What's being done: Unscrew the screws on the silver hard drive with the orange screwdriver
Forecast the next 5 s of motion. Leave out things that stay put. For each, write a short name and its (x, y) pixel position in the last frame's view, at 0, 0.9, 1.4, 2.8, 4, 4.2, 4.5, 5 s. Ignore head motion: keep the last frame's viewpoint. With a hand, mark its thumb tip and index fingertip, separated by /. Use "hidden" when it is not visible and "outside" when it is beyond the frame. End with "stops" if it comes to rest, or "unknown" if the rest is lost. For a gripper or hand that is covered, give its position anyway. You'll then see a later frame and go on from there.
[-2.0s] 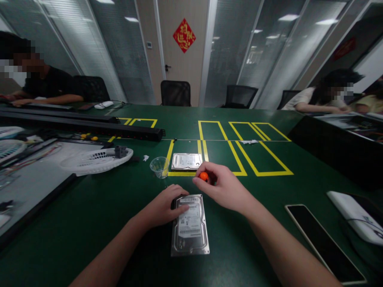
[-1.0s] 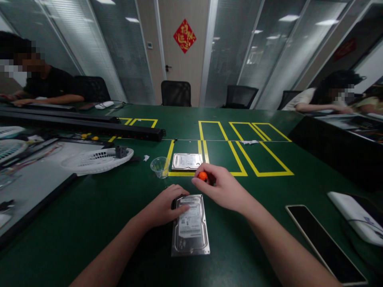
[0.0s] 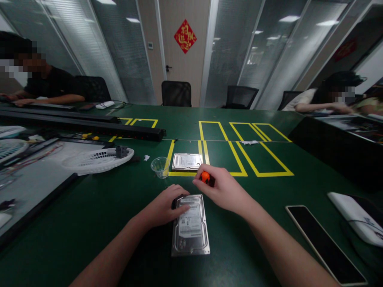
right hand: (196, 181)/(198, 184) (200, 175)/(201, 180) (205, 165)/(196, 173) (203, 175)/(205, 175) (203, 172)/(203, 174) (200, 175)/(199, 176) (207, 171)/(196, 170) (204, 174)/(205, 174)

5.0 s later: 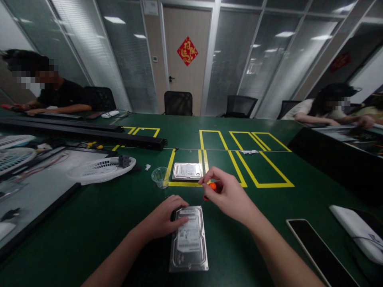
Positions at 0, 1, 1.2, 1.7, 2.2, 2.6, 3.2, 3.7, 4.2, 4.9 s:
right hand: (203, 185)/(204, 186) (200, 184)/(199, 187) (205, 178)/(197, 179) (199, 185)/(199, 184) (199, 188)/(204, 188) (201, 182)/(196, 186) (200, 186)/(199, 185) (200, 186)/(203, 187) (206, 178)/(198, 181) (205, 177)/(197, 182)

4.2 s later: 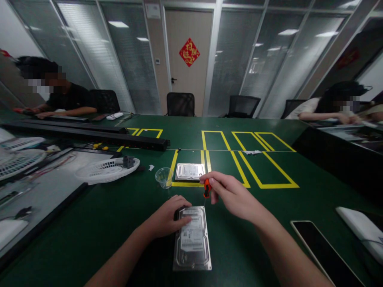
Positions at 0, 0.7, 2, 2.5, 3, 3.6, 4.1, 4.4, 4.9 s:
right hand: (209, 178)/(201, 182) (208, 178)/(200, 182) (202, 185)/(201, 189) (204, 186)/(208, 186) (207, 180)/(201, 183) (205, 180)/(200, 186) (203, 189)/(206, 186) (204, 181)/(199, 187) (203, 183)/(205, 182)

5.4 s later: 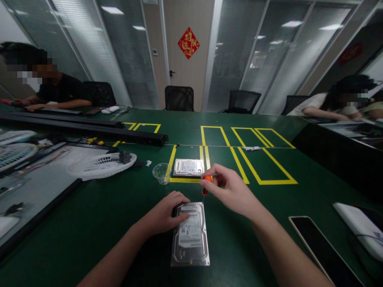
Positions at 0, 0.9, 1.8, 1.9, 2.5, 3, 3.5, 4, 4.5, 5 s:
right hand: (201, 183)/(206, 183) (201, 183)/(206, 182) (201, 183)/(201, 185) (203, 180)/(199, 185) (202, 183)/(201, 182) (201, 185)/(206, 186) (208, 177)/(199, 177) (203, 182)/(203, 184) (202, 185)/(208, 186) (208, 179)/(200, 185)

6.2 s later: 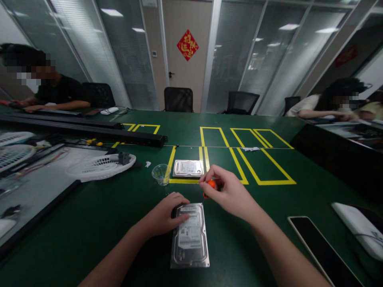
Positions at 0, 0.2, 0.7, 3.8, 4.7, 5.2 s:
right hand: (201, 184)/(207, 186) (201, 182)/(202, 188) (202, 183)/(208, 185) (202, 182)/(198, 182) (202, 187)/(200, 188) (198, 188)/(197, 187)

